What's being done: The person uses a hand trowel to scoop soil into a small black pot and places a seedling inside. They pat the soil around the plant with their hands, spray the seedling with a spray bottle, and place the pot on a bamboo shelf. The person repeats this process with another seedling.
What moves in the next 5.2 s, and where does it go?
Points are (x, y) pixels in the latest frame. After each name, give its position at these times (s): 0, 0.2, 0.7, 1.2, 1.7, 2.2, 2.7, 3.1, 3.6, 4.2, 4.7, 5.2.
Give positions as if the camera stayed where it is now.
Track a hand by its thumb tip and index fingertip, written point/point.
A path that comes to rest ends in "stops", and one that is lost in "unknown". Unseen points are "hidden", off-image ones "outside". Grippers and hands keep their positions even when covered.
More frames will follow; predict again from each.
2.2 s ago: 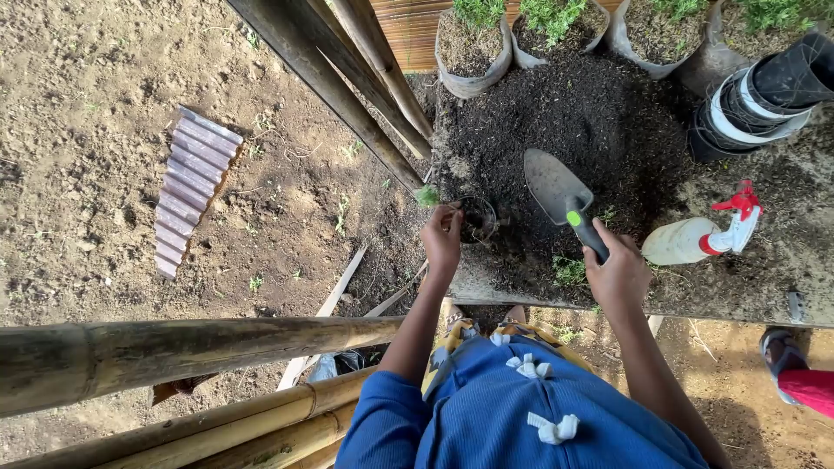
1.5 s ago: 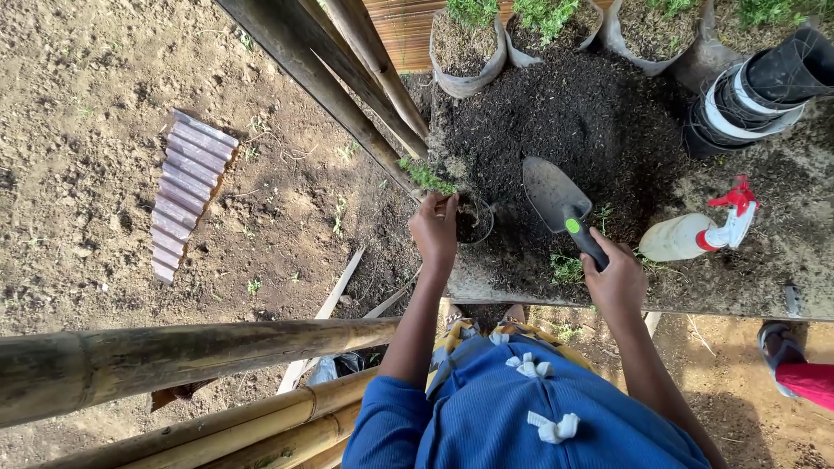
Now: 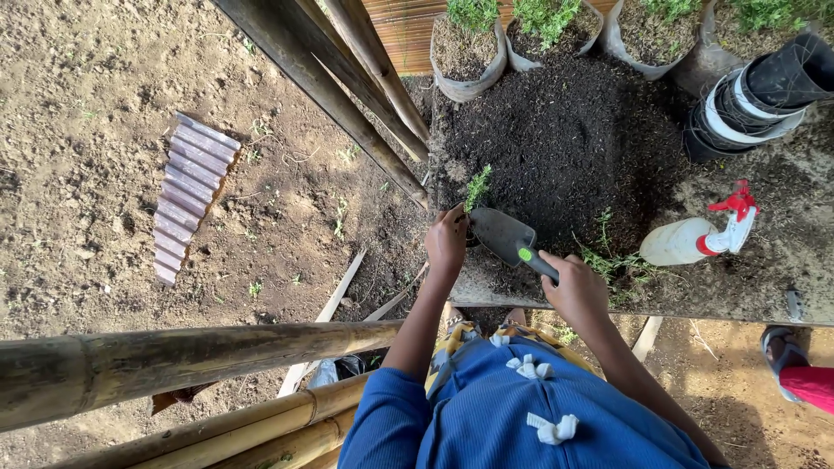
hand trowel with black and green handle: (516, 246) (515, 247) (559, 240) (535, 221) (537, 217) (531, 234) (509, 232) (581, 178) (571, 182) (537, 227) (546, 225) (534, 252)
green seedling: (477, 188) (469, 191) (465, 210) (463, 206) (461, 206) (463, 205) (462, 206) (465, 211) (468, 212) (465, 210) (470, 207) (472, 205)
left hand: (467, 222)/(462, 208) (470, 219)/(462, 200) (466, 222)/(455, 218) (458, 223)/(453, 217) (457, 224)/(452, 217) (460, 224)/(454, 217) (461, 224)/(453, 218) (461, 230)/(458, 222) (460, 232)/(460, 223) (458, 227)/(456, 217) (462, 227)/(461, 216) (442, 261)/(429, 243)
right hand: (545, 283)/(538, 260) (546, 282)/(537, 257) (579, 280)/(582, 259) (544, 253)/(551, 238) (547, 251)/(553, 233) (559, 271)/(554, 247) (548, 264)/(533, 247) (604, 219)/(601, 197) (588, 223)/(589, 202) (547, 259)/(550, 244) (561, 261)/(561, 240) (583, 280)/(568, 252)

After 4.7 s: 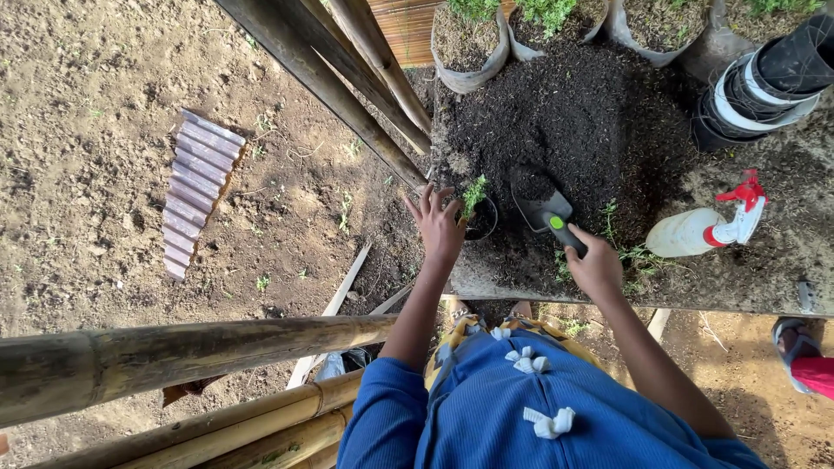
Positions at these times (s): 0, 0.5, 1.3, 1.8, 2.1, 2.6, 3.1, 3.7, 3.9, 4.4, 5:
hand trowel with black and green handle: (550, 215) (537, 242) (510, 236) (518, 222) (547, 191) (528, 191) (529, 183) (525, 217) (519, 224) (545, 214) (515, 216)
left hand: (465, 217)/(464, 206) (445, 252)/(432, 234) (465, 264)/(442, 233) (469, 268)/(445, 233) (470, 271)/(445, 237) (501, 274)/(484, 234) (489, 251)/(475, 218) (452, 222)/(448, 210) (448, 219)/(449, 204) (457, 221)/(431, 205) (489, 258)/(464, 221)
right hand: (566, 251)/(566, 230) (587, 270)/(572, 242) (544, 241)/(540, 233) (551, 224)/(559, 226) (578, 217)/(574, 204) (534, 239)/(547, 209) (509, 223)/(506, 196) (542, 250)/(546, 233) (542, 253)/(544, 237) (567, 252)/(567, 229) (555, 240)/(537, 223)

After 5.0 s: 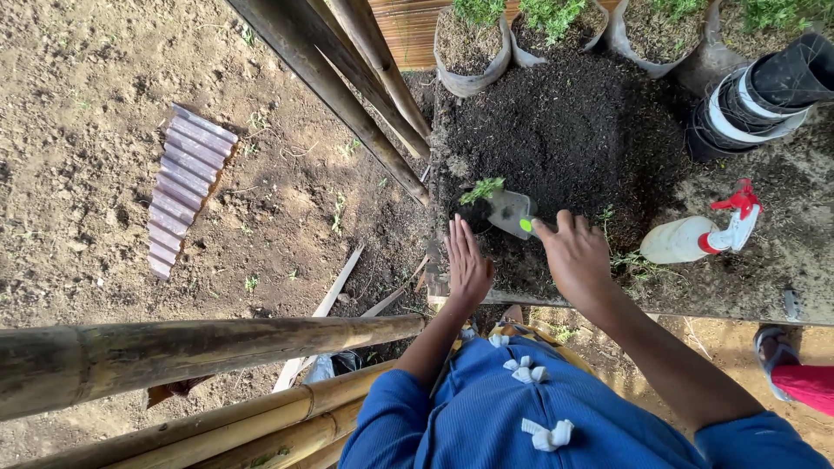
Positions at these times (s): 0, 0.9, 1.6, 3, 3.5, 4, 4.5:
hand trowel with black and green handle: (517, 218) (527, 187) (531, 196) stops
left hand: (488, 260)/(465, 222) (500, 239)/(457, 199) (499, 242)/(470, 205) (483, 243)/(460, 205) (477, 255)/(468, 219) (484, 251)/(470, 215) (478, 242)/(466, 201)
right hand: (557, 242)/(539, 226) (526, 233)/(522, 206) (492, 216)/(474, 203) (485, 216)/(472, 193) (481, 252)/(471, 225) (479, 244)/(473, 215) (482, 232)/(473, 204)

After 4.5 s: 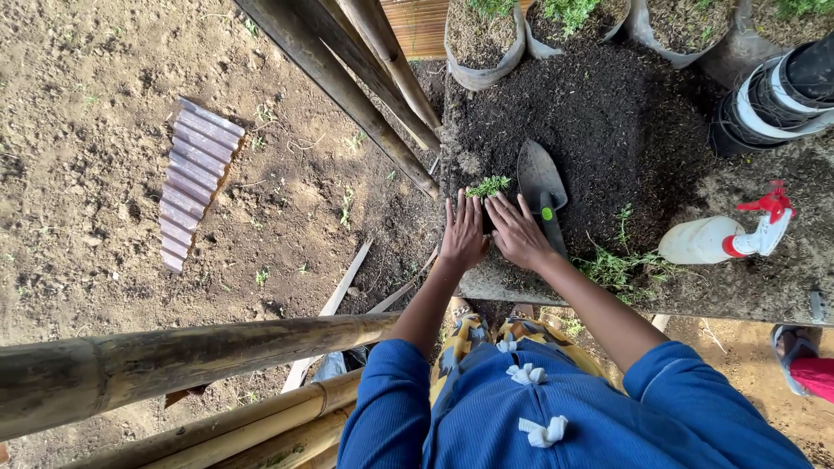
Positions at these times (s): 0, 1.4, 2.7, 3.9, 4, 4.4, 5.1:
left hand: (489, 242)/(476, 200) (474, 268)/(462, 231) (486, 245)/(476, 206) (495, 256)/(479, 215) (491, 254)/(478, 216) (491, 259)/(482, 220) (485, 256)/(472, 216)
right hand: (493, 232)/(483, 203) (478, 247)/(464, 222) (495, 220)/(484, 210) (486, 242)/(484, 215) (486, 246)/(483, 220) (488, 250)/(484, 222) (501, 243)/(498, 215)

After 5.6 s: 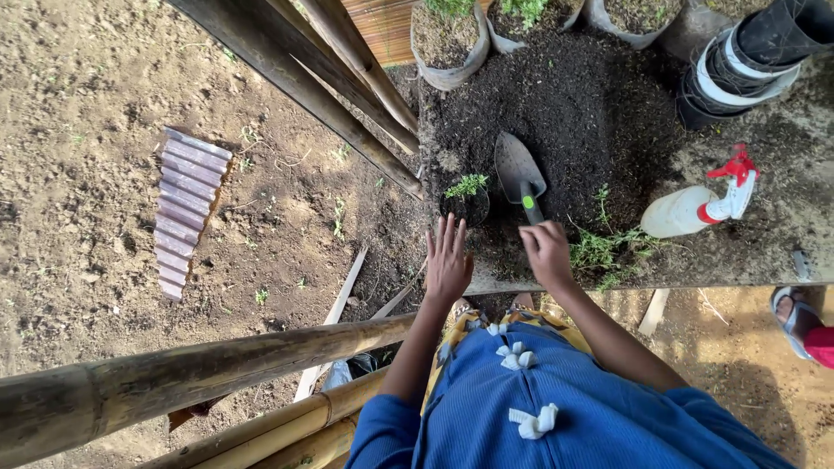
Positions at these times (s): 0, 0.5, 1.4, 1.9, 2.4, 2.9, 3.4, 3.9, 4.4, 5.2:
white spray bottle with red trigger: (698, 207) (698, 207) (732, 236) (556, 276) (553, 284) (555, 285) (553, 281) (545, 288) stops
left hand: (471, 257)/(463, 222) (453, 274)/(451, 259) (450, 288)/(447, 265) stops
right hand: (521, 232)/(520, 229) (677, 227)/(738, 230) (744, 232)/(717, 210) (521, 250)/(529, 249) (523, 260)/(531, 260) (526, 257)/(534, 258) (522, 257)/(533, 257) (514, 266)/(520, 267) (520, 260)/(529, 262) (516, 263)/(527, 264)

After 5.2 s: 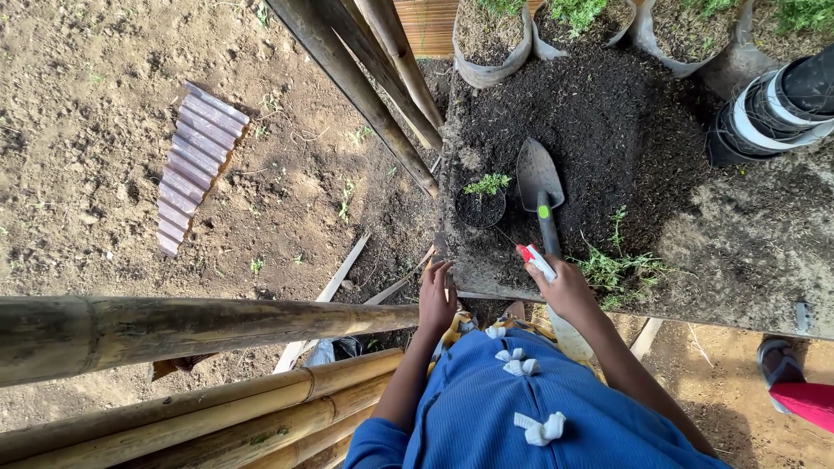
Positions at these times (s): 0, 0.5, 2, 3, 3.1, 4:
white spray bottle with red trigger: (555, 296) (564, 289) (560, 284) (694, 274) (729, 253) (723, 222)
left hand: (451, 288)/(452, 263) (452, 289)/(453, 263) (456, 290)/(456, 266) (456, 285)/(456, 263) (458, 285)/(458, 262) (451, 215)/(438, 188)
right hand: (526, 269)/(536, 272) (540, 257)/(550, 264) (534, 257)/(542, 258) (741, 231)/(724, 217) (777, 227)/(814, 231) (688, 238)/(755, 226)

